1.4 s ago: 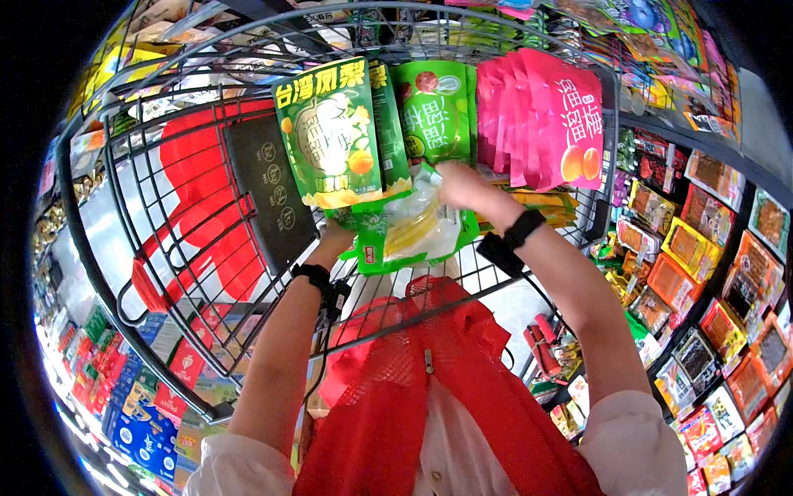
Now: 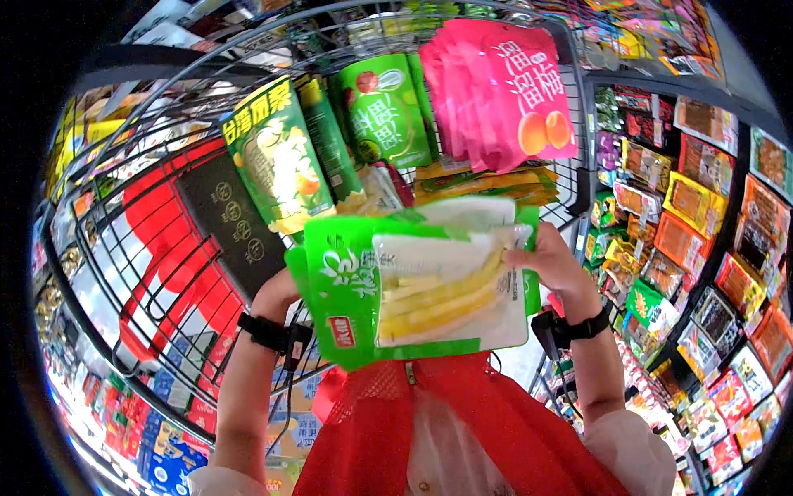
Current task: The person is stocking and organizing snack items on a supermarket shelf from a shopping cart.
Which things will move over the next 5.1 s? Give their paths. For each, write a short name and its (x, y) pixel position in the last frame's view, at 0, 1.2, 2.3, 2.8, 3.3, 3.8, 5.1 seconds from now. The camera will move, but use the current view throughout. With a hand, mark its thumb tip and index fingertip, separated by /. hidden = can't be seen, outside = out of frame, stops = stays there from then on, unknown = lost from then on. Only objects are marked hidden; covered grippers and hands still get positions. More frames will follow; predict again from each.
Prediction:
bunch of green bamboo shoot packets: (419, 283) (551, 267) (513, 213) (515, 223) (518, 212) (509, 191) (506, 189)
bunch of green bamboo shoot packets: (372, 192) (372, 192) (372, 192) (372, 192) (372, 192) (372, 192) (361, 222)
left hand: (343, 270)/(355, 240) (482, 224)/(458, 209) (468, 226)/(469, 222) (472, 224)/(474, 216) (481, 212)/(483, 201) (473, 191)/(471, 184) (366, 236)/(369, 236)
right hand: (503, 254)/(494, 230) (606, 231)/(608, 213) (551, 186)/(547, 165) (560, 187)/(560, 171) (568, 178)/(567, 154) (571, 174)/(570, 157) (508, 226)/(512, 225)

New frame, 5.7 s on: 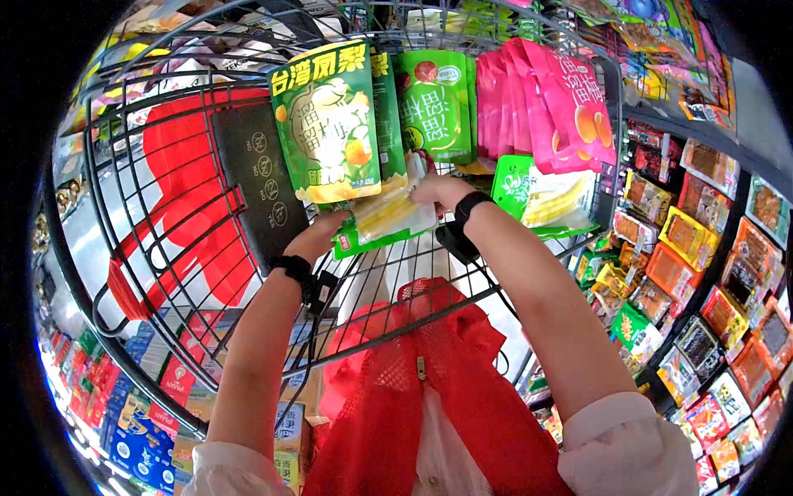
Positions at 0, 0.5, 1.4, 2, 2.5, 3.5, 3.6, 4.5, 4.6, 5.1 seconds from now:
bunch of green bamboo shoot packets: (384, 213) (379, 211) (398, 242) (525, 251) (543, 203) (533, 202) (542, 196) (538, 207) stops
stack of green and yellow pineapple plum bags: (331, 122) (331, 122) (331, 122) (331, 122) (331, 122) (331, 122) (331, 122) (318, 115) stops
left hand: (348, 210)/(347, 201) (340, 205)/(344, 200) (350, 221)/(352, 213) (471, 230)/(471, 230) (520, 216)/(521, 204) (505, 206)/(496, 204) (464, 185)/(468, 187) (314, 183)/(334, 158) (306, 183)/(324, 154) (263, 102)/(273, 76)
right hand: (409, 200)/(418, 199) (412, 198)/(421, 195) (439, 243)/(433, 237) (581, 245)/(565, 243) (597, 200)/(602, 184) (562, 212)/(568, 203) (567, 212)/(572, 205) (361, 108)/(355, 122) (361, 110)/(378, 108) unknown

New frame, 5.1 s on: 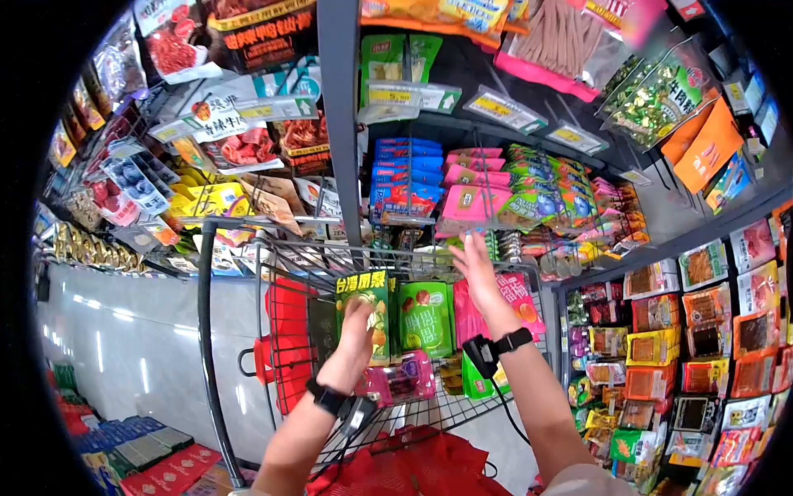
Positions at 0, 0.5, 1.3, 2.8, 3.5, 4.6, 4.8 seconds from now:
green bamboo shoot packet: (396, 64) (396, 64) (409, 75) (412, 212) (429, 434) (507, 368) (506, 368)
left hand: (370, 304)/(367, 292) (387, 96)/(361, 78) (410, 55)/(403, 40) (380, 202)/(397, 189) (361, 442)/(382, 423) (473, 367)/(465, 361) (476, 371)/(466, 365)
right hand: (472, 233)/(472, 228) (541, 258)/(537, 248) (554, 305)/(548, 298) (552, 326)/(540, 319) (491, 403)/(487, 397) (554, 373)/(559, 359) (538, 374)/(537, 359)

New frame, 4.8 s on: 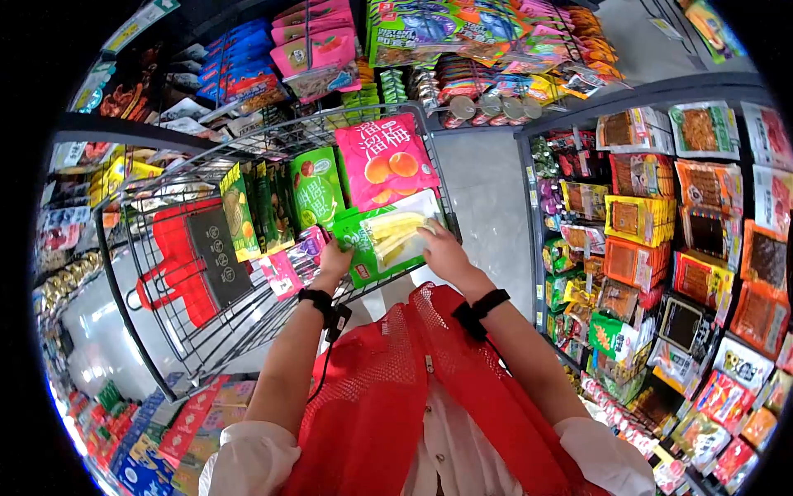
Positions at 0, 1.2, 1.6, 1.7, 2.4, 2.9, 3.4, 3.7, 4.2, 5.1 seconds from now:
wire shopping cart: (279, 238) (279, 238) (279, 238) (279, 238) (273, 212) (279, 211) (273, 225) (297, 250) (335, 266) (386, 243)
left hand: (353, 245)/(344, 239) (261, 283)/(263, 274) (222, 311)/(222, 299) (194, 324)/(192, 313) (172, 308)/(162, 300) (175, 279)/(166, 273) (177, 322)/(160, 301) (200, 340)/(180, 321) (226, 345)/(217, 338) (266, 298)/(269, 297)
right hand: (426, 246)/(422, 225) (413, 254)/(421, 251) (430, 270)/(435, 266) (441, 284)/(449, 282) (444, 337)/(442, 337) (435, 271)/(437, 255) (425, 277)/(430, 259) (452, 301)/(459, 282) (481, 323)/(489, 303) (523, 315)/(538, 290)

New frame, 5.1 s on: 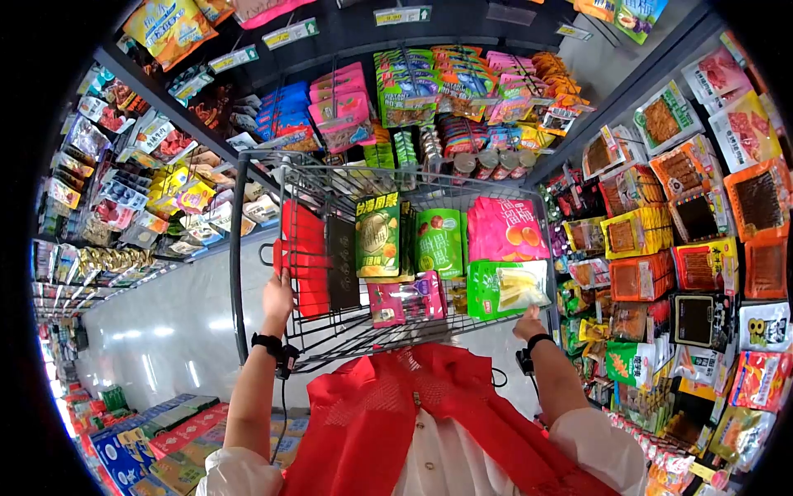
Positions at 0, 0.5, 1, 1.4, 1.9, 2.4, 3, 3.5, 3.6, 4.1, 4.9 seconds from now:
wire shopping cart: (392, 258) (429, 236) (453, 225) (458, 217) (463, 204) (466, 208) (489, 195) stops
blue and green plum bag: (639, 1) (639, 1) (639, 1) (639, 1) (639, 1) (637, 3) (657, 14) (679, 57) (669, 71) (649, 109) (649, 116)
left hand: (285, 266)/(288, 274) (330, 229)/(327, 239) (367, 219)/(367, 232) (375, 216)/(375, 230) (380, 217)/(382, 225) (388, 223)/(375, 230) (587, 149)/(580, 134) (664, 82)/(653, 72) (666, 88)/(657, 83) (643, 120)/(636, 119) (639, 123)/(632, 129)
right hand: (520, 326)/(533, 302) (550, 296)/(556, 276) (575, 264)/(577, 251) (576, 251)/(578, 237) (594, 208)/(593, 215) (647, 21)/(660, 27) (679, 31)/(675, 32) (700, 80)/(695, 79) (693, 92)/(688, 92) (671, 123)/(661, 122) (660, 148)/(652, 136)

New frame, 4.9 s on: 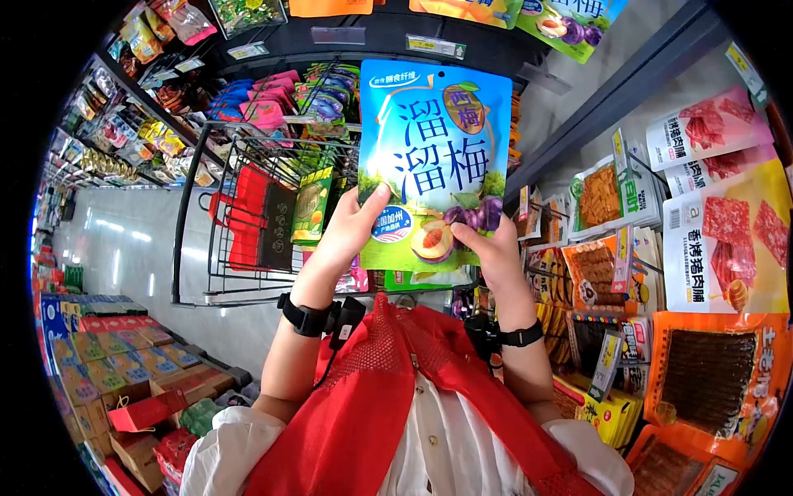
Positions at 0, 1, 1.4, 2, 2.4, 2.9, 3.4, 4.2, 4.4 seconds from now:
blue and green plum bag: (434, 165) (414, 170) (428, 177) (435, 180) (410, 172) (414, 197) (409, 216) (371, 217) (373, 219)
left hand: (376, 175)/(398, 183) (359, 171)/(374, 159) (365, 170)/(391, 167) (385, 174)/(408, 172) (371, 169)/(388, 167) (407, 212)/(422, 184) (290, 211)/(296, 203) (273, 224)/(281, 224) (281, 227)/(288, 225)
right hand: (453, 223)/(459, 202) (473, 215)/(482, 179) (478, 233)/(477, 205) (488, 231)/(487, 206) (462, 222)/(494, 175) (456, 222)/(455, 210) (416, 221)/(415, 216) (371, 213)/(372, 195) (362, 229)/(362, 217)

